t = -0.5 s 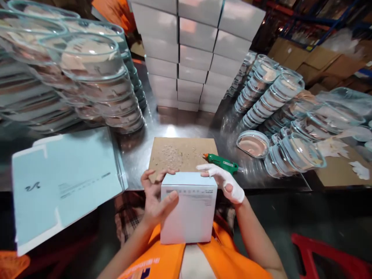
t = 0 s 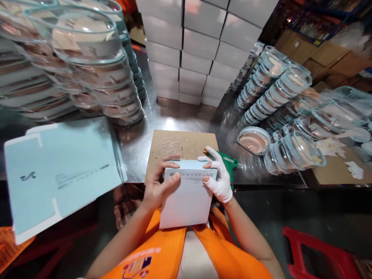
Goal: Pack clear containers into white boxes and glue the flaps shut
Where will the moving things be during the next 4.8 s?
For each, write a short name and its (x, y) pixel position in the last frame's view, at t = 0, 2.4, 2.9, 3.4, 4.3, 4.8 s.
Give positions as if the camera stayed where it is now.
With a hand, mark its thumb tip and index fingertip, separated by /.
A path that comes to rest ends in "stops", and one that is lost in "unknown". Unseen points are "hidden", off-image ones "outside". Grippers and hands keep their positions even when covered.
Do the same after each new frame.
green hot glue gun: (228, 164) (228, 164) (228, 164) (228, 164) (246, 156) (234, 165)
small white cardboard box: (187, 195) (212, 116) stops
white and pale blue printed box: hidden (155, 218) (174, 186) (193, 189) (179, 191) (189, 183)
left hand: (179, 174)/(177, 171) (153, 220)/(156, 188) unknown
right hand: (203, 178)/(203, 170) (172, 215)/(165, 219) (193, 201)/(207, 162) (212, 179)/(223, 164) (233, 175)/(236, 175) unknown

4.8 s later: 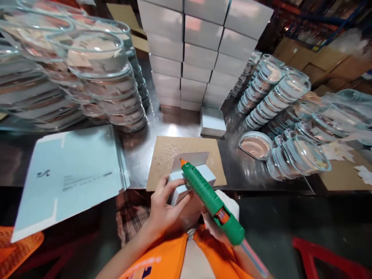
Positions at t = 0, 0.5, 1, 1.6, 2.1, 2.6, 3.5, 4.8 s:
green hot glue gun: (235, 170) (224, 179) (218, 164) stops
white and pale blue printed box: (189, 188) (184, 196) (184, 197) (180, 206) (162, 192) (188, 186) (155, 173) (155, 173)
left hand: (186, 191)/(184, 183) (178, 192)/(176, 186) (175, 195)/(171, 186) (170, 194)/(168, 190) (136, 173)/(127, 171) (172, 184)/(175, 168) (180, 171)/(178, 158) (202, 185)/(199, 189)

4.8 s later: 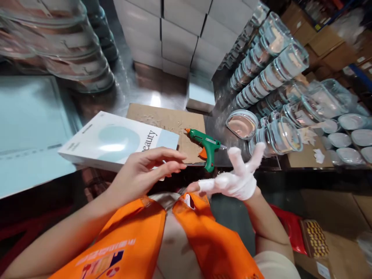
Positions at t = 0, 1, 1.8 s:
left hand: (182, 159)/(179, 164) (195, 159)/(187, 176) (199, 165)/(201, 179)
right hand: (196, 183)/(184, 189) (204, 192)/(200, 192) (207, 192)/(198, 189)

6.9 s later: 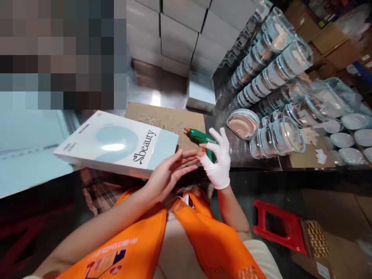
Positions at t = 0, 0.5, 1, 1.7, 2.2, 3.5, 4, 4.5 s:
left hand: (186, 148)/(197, 153) (180, 149)/(195, 151) (174, 140)/(192, 141) (168, 143)/(190, 142) (167, 161)/(181, 141) (158, 139)/(177, 148) (167, 156)/(179, 156) (177, 170)/(182, 156)
right hand: (201, 151)/(200, 146) (243, 147)/(234, 150) (235, 170)/(239, 162) (228, 153)/(222, 157) (194, 151)/(192, 155) unknown

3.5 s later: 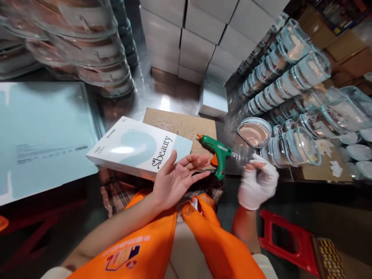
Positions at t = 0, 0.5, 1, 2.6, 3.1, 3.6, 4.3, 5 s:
left hand: (178, 148)/(195, 157) (190, 166)/(198, 166) (195, 179)/(200, 165) unknown

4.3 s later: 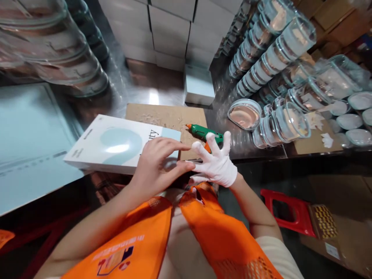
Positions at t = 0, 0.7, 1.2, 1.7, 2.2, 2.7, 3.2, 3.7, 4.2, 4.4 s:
left hand: (195, 166)/(191, 153) (210, 152)/(207, 152) (214, 150)/(209, 152) (243, 182)/(240, 183) (214, 152)/(217, 148) (228, 171)/(225, 173) (234, 178)/(232, 179) (197, 122)/(197, 117) (228, 155)/(222, 158) (226, 152)/(221, 156)
right hand: (184, 186)/(176, 164) (201, 194)/(196, 177) (206, 192)/(203, 176) (203, 190)/(201, 173) (209, 187)/(208, 167) (208, 179)/(206, 159) (207, 173)/(204, 161) (208, 179)/(209, 162) (206, 178)/(205, 163) (207, 179)/(206, 163)

